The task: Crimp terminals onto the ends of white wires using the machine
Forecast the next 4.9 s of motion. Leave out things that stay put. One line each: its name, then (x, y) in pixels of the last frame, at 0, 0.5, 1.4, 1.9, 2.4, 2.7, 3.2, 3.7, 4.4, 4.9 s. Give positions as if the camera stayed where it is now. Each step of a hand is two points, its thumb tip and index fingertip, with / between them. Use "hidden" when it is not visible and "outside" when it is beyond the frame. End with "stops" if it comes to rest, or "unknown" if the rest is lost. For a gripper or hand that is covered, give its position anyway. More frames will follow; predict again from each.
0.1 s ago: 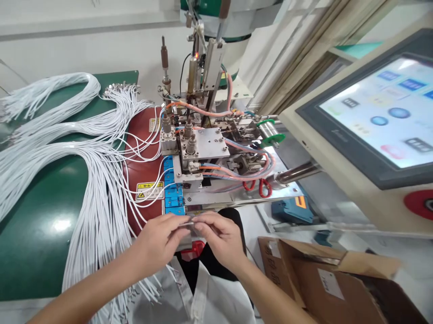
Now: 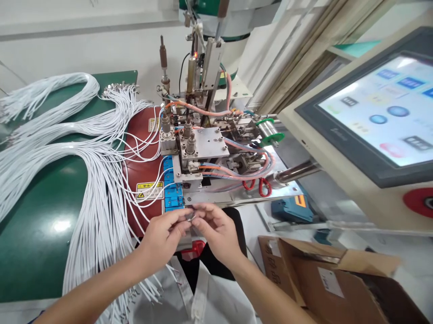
white wire: (137, 214) (135, 208) (133, 207) (134, 206) (135, 208) (134, 207) (134, 207) (133, 202) (133, 203) (137, 199)
left hand: (187, 222)/(193, 213) (184, 219)/(188, 219) (179, 214)/(184, 215) (179, 213)/(181, 215) (180, 222)/(182, 227) (178, 214)/(181, 217) (178, 213)/(183, 213) (166, 204)/(173, 204) (166, 203)/(173, 203) (163, 207)/(170, 200)
right hand: (193, 219)/(194, 211) (191, 211)/(188, 208) (187, 211)/(185, 214) (183, 208)/(183, 215) (186, 216)/(187, 222) (185, 212)/(185, 219) (186, 210)/(186, 213) (189, 201)/(188, 206) (187, 196)/(189, 206) (200, 189)/(195, 199)

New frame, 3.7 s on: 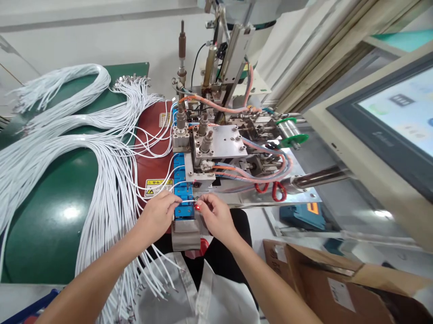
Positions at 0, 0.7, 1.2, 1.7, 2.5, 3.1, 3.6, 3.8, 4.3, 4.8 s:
white wire: (143, 198) (143, 200) (147, 196) (154, 203) stops
white wire: hidden hidden hidden hidden (147, 210) (146, 211) (144, 212) (144, 212) (145, 209) (141, 220)
right hand: (199, 201)/(198, 206) (197, 195)/(199, 206) (212, 189)/(206, 198) (220, 194)/(214, 204) (198, 213)/(204, 214) (205, 210)/(202, 216) (201, 209)/(200, 212) (202, 208)/(200, 212) (199, 204)/(197, 208) (197, 208)/(197, 214)

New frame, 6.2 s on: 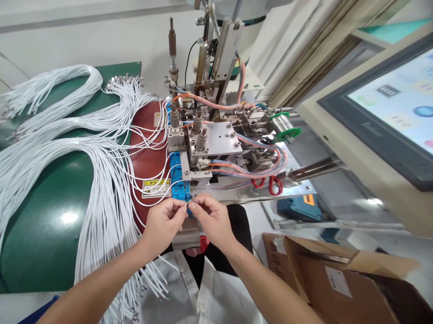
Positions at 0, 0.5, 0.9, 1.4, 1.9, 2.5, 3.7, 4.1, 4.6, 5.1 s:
white wire: (139, 218) (139, 218) (136, 219) (135, 218) (136, 199) (165, 192) stops
white wire: hidden hidden hidden hidden hidden (138, 228) (139, 222) stops
left hand: (186, 207)/(188, 210) (187, 208)/(190, 202) (174, 202)/(185, 200) (173, 200)/(179, 202) (173, 203)/(180, 203) (166, 257)/(165, 264) (194, 221)/(193, 229) (190, 213)/(191, 219) (189, 210)/(191, 216) (188, 209)/(190, 210)
right hand: (191, 203)/(191, 210) (194, 204)/(193, 208) (198, 199)/(197, 205) (196, 195)/(196, 202) (196, 191)/(199, 203) (223, 189)/(216, 202) (199, 214)/(189, 217) (197, 206)/(192, 209) (194, 206)/(192, 210) (194, 206)/(192, 212)

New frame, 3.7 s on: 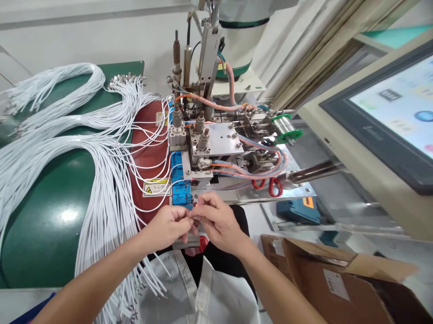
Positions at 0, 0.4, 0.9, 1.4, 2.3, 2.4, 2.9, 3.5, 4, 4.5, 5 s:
white wire: (141, 220) (137, 215) (137, 218) (137, 218) (138, 222) (138, 221) (137, 217) (136, 209) (135, 209) (158, 204) (158, 204)
white wire: hidden hidden hidden hidden hidden hidden hidden hidden hidden (140, 234) (148, 215)
left hand: (195, 220)/(194, 228) (191, 213)/(192, 218) (190, 210)/(192, 215) (189, 208)/(191, 209) (187, 208)/(187, 210) (188, 208)/(188, 210) (180, 205)/(190, 200) (173, 200)/(179, 202) (173, 203)/(179, 202) (160, 263)/(161, 274) (194, 218)/(202, 204)
right hand: (200, 213)/(189, 217) (198, 205)/(193, 208) (196, 206)/(193, 210) (195, 206)/(193, 211) (193, 205)/(191, 210) (193, 204)/(192, 206) (199, 200)/(197, 205) (197, 197)/(197, 203) (197, 189)/(201, 203) (220, 188)/(212, 199) (207, 211)/(205, 210)

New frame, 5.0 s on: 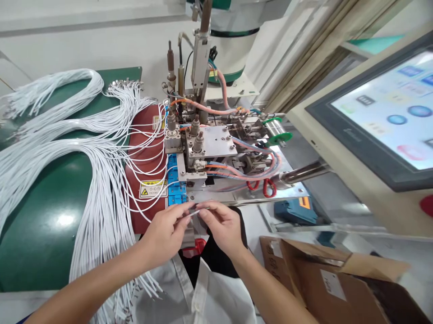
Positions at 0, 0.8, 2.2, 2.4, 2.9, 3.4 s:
white wire: (143, 216) (139, 220) (140, 218) (141, 218) (134, 219) (131, 210)
left hand: (188, 218)/(196, 204) (186, 210)/(191, 211) (185, 207)/(188, 209) (186, 209)/(191, 206) (178, 207)/(180, 205) (170, 201)/(175, 202)
right hand: (201, 211)/(199, 210) (196, 205)/(193, 207) (191, 207)/(191, 211) (193, 205)/(193, 209) (194, 199)/(193, 204) (191, 198)/(192, 205)

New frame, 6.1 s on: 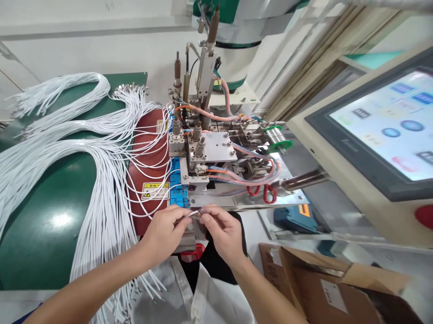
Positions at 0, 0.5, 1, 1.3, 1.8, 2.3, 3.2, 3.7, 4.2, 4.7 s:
white wire: (143, 208) (144, 208) (140, 218) (141, 216) (143, 212) (143, 211) (141, 213) (142, 213) (134, 213) (134, 214)
left hand: (189, 217)/(196, 217) (189, 212)/(193, 210) (187, 216)/(193, 212) (185, 212)/(191, 212) (188, 212)/(189, 214) (187, 210)/(187, 211) (187, 212)/(187, 213) (188, 211)/(186, 205) (171, 204)/(177, 205) (171, 202)/(176, 205)
right hand: (203, 215)/(200, 216) (201, 216)/(193, 216) (198, 209)/(197, 217) (196, 210)/(194, 212) (193, 209)/(193, 213) (192, 209)/(192, 212) (191, 211)/(192, 218) (193, 209)/(193, 215) (193, 202)/(192, 206) (193, 197)/(195, 207)

